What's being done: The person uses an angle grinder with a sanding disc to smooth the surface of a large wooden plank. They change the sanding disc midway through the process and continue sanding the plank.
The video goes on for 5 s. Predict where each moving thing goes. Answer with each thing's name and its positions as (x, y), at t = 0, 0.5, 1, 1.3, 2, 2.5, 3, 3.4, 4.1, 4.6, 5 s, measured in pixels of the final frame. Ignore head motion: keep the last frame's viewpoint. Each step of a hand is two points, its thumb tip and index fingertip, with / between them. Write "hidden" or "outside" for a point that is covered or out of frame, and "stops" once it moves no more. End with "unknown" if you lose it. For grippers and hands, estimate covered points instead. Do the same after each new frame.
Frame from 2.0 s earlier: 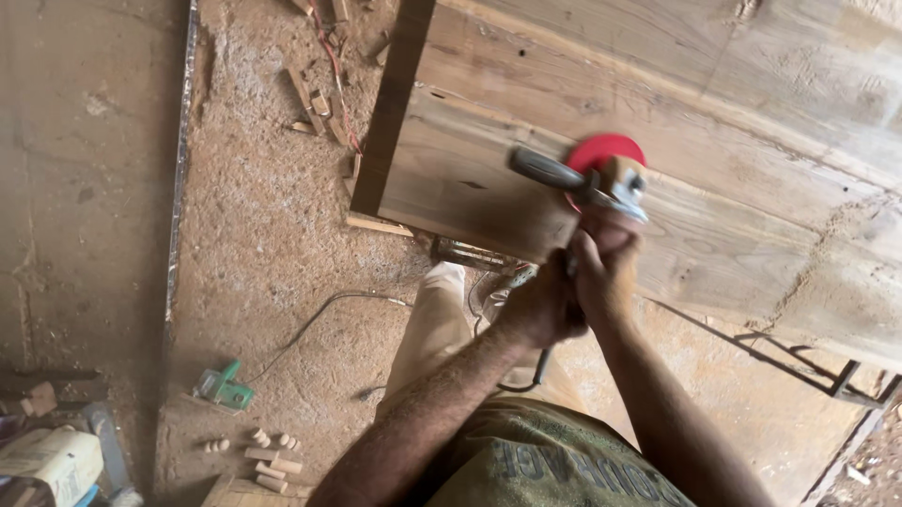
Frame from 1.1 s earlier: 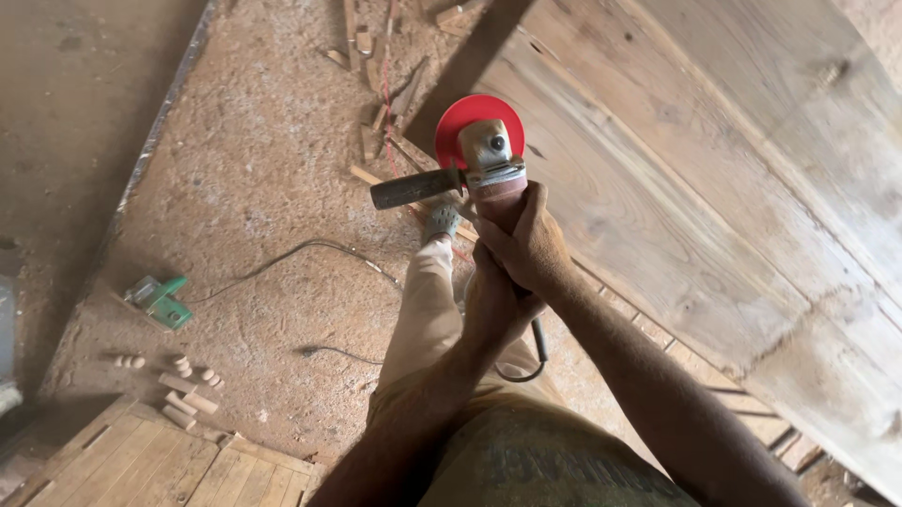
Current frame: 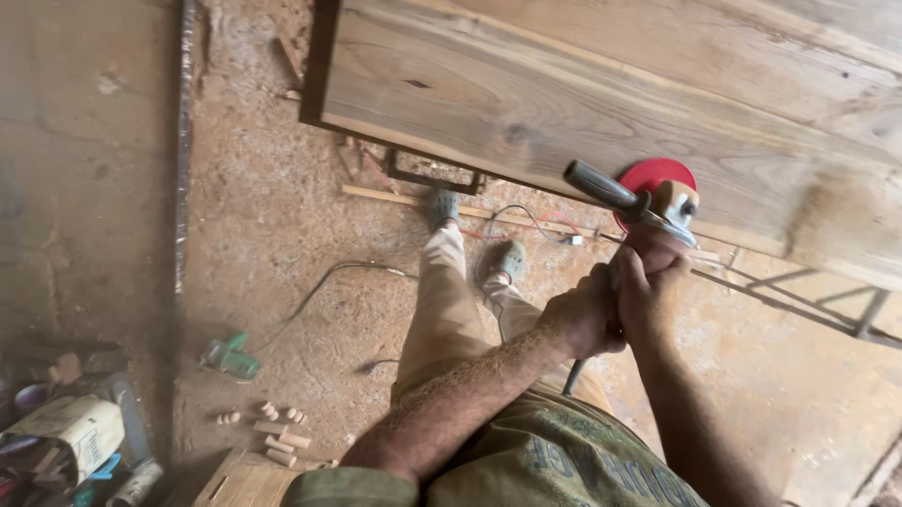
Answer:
angle grinder with red sanding disc: (662, 228) (444, 123) (600, 131) (678, 168) (440, 76) (512, 85) (665, 144) (605, 114) (363, 95) (558, 181) (650, 228)
left hand: (623, 333)/(608, 277) (508, 224)/(464, 177) (612, 248)/(573, 190) (637, 274)/(625, 221) (508, 180)/(477, 143) (545, 202)/(502, 148) (627, 256)/(610, 201) (579, 226)/(566, 191) (451, 184)/(390, 150) (574, 296)/(539, 238) (611, 329)/(592, 276)
right hand: (622, 251)/(651, 244) (437, 171)/(475, 144) (570, 169)/(611, 161) (639, 190)/(669, 190) (429, 135)/(469, 111) (486, 130)/(532, 114) (629, 171)/(641, 155) (570, 151)/(611, 147) (368, 147)/(405, 106) (535, 219)/(579, 197) (613, 251)/(657, 238)

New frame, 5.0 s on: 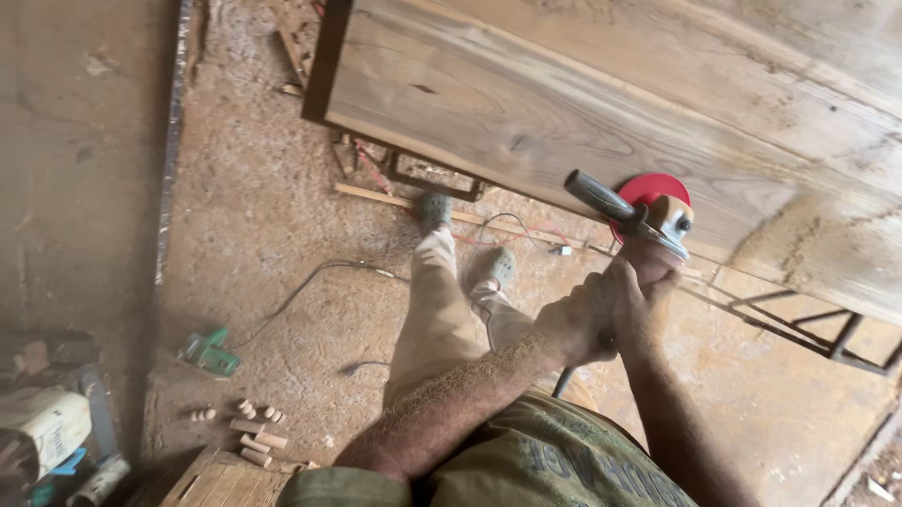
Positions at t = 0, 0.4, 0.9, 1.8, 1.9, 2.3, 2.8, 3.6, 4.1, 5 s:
angle grinder with red sanding disc: (658, 239) (500, 159) (505, 95) (481, 82) (473, 66) (599, 116) (618, 115) (515, 32) (499, 13) (450, 55)
left hand: (615, 337)/(599, 283) (527, 260)/(499, 207) (539, 209)/(499, 164) (535, 197)/(501, 144) (529, 184)/(493, 135) (605, 224)/(572, 175) (604, 228)/(581, 177) (543, 155)/(495, 108) (537, 147)/(491, 84) (519, 149)/(452, 106)
right hand: (620, 261)/(662, 251) (480, 200)/(521, 179) (485, 144)/(528, 129) (470, 132)/(513, 110) (458, 118)/(502, 97) (567, 151)/(610, 147) (583, 144)/(627, 142) (485, 77)/(532, 68) (476, 66)/(524, 52) (441, 108)/(484, 78)

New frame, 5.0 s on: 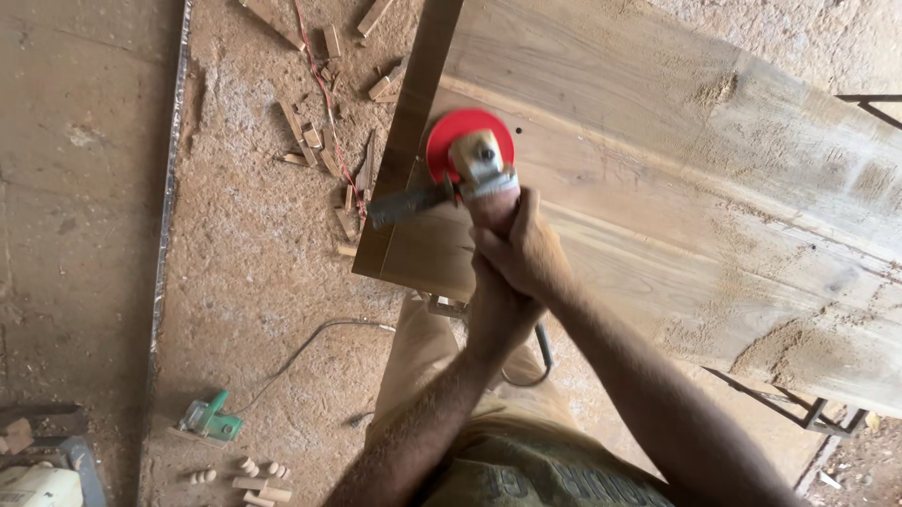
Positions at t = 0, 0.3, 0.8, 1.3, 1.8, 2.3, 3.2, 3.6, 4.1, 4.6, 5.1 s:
angle grinder with red sanding disc: (486, 184) (490, 132) (617, 194) (687, 219) (508, 134) (593, 165) (758, 252) (588, 169) (545, 142) (715, 227) (621, 193)
left hand: (556, 280)/(489, 232) (563, 240)/(492, 197) (628, 305)/(584, 249) (646, 321)/(624, 269) (543, 247)/(510, 201) (620, 283)/(572, 225) (705, 329)/(684, 282) (577, 267)/(571, 236) (588, 249)/(548, 211) (690, 313)/(658, 272) (625, 291)/(584, 244)
right hand: (478, 231)/(515, 197) (481, 186)/(520, 153) (590, 233)/(625, 218) (653, 240)/(682, 234) (489, 184)/(532, 159) (565, 202)/(604, 192) (713, 260)/(721, 250) (560, 204)/(599, 191) (525, 189)/(562, 169) (679, 245)/(702, 244) (590, 226)/(625, 214)

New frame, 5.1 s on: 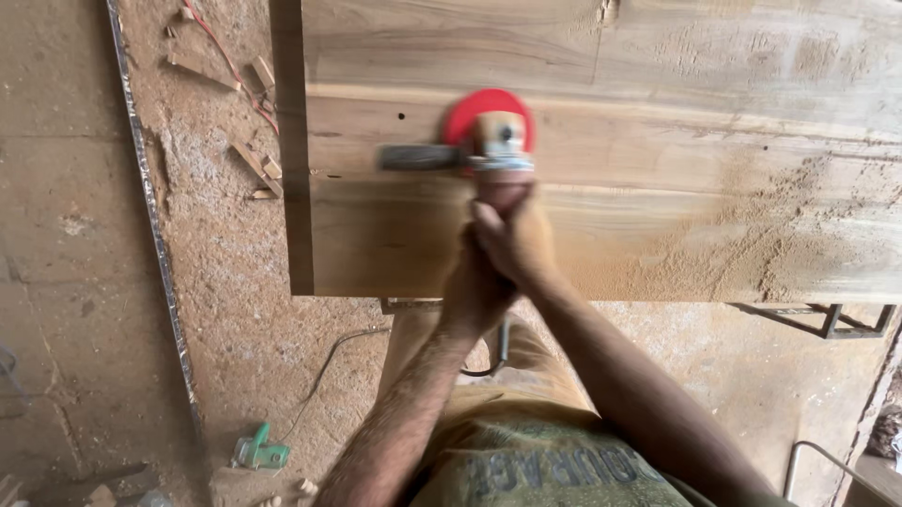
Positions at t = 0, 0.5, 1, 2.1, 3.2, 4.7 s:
angle grinder with red sanding disc: (502, 163) (544, 151) (685, 201) (648, 223) (377, 160) (355, 157)
left hand: (528, 262)/(481, 224) (572, 254)/(522, 214) (655, 292)/(619, 250) (652, 315)/(628, 284) (458, 249)/(399, 220) (452, 221)/(381, 205)
right hand: (478, 206)/(519, 182) (516, 188)/(559, 170) (650, 220)/(669, 212) (620, 255)/(650, 226) (379, 209)/(417, 171) (370, 206)/(391, 150)

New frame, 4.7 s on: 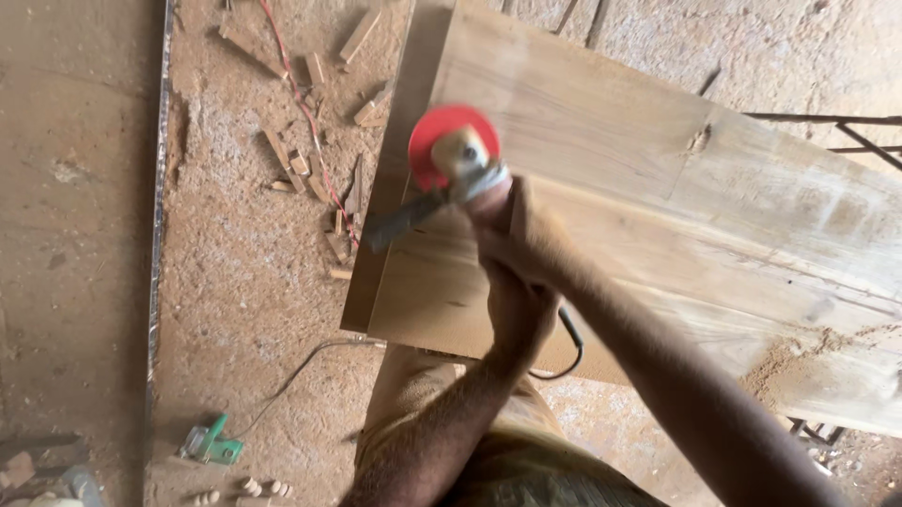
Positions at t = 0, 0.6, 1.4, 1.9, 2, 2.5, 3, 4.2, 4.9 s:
angle grinder with red sanding disc: (476, 183) (530, 111) (741, 174) (720, 168) (682, 149) (498, 81) (668, 134) (549, 190) (793, 271)
left hand: (564, 264)/(489, 234) (598, 214)/(520, 181) (711, 273)/(673, 238) (687, 259)/(669, 229) (666, 254)/(637, 216) (570, 192)/(515, 158) (676, 256)/(622, 203) (599, 294)/(552, 247) (715, 340)/(707, 309)
right hand: (480, 233)/(508, 183) (516, 166)/(559, 134) (708, 207)/(708, 185) (687, 198)/(703, 185) (648, 178)/(680, 166) (491, 134)/(528, 111) (636, 169)/(668, 168) (541, 237)/(575, 209) (751, 283)/(758, 268)

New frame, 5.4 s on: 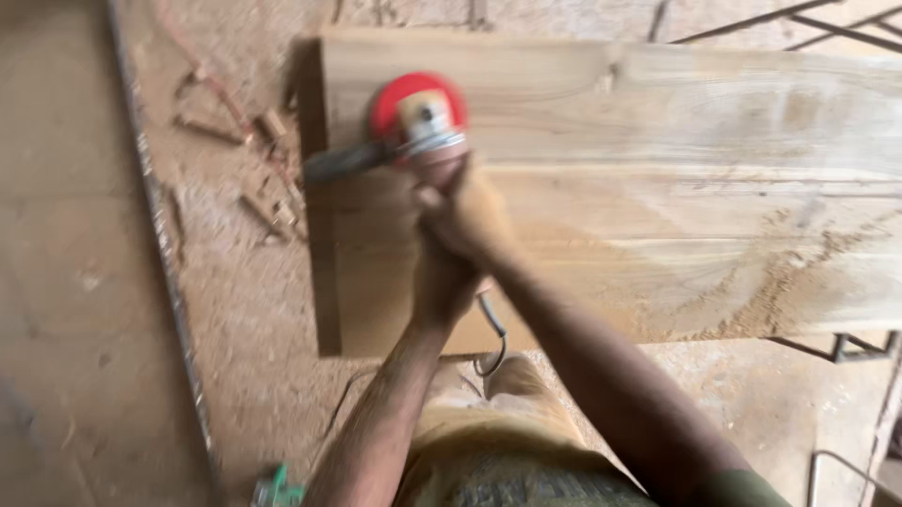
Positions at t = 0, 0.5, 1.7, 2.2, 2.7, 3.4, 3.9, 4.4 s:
angle grinder with red sanding disc: (431, 142) (657, 149) (599, 256) (743, 288) (484, 306) (731, 331) (826, 342) (547, 348)
left hand: (493, 244)/(469, 207) (635, 242)/(608, 228) (632, 362)/(586, 315) (720, 386)/(682, 335) (548, 377)/(522, 348) (768, 433)/(722, 379) (816, 439)/(771, 394) (627, 408)/(589, 374)
right hand: (426, 193)/(467, 163) (624, 186)/(636, 151) (580, 291)/(614, 268) (713, 313)/(723, 297) (487, 350)/(516, 316) (703, 362)/(726, 339) (781, 358)/(800, 343) (562, 392)/(579, 341)

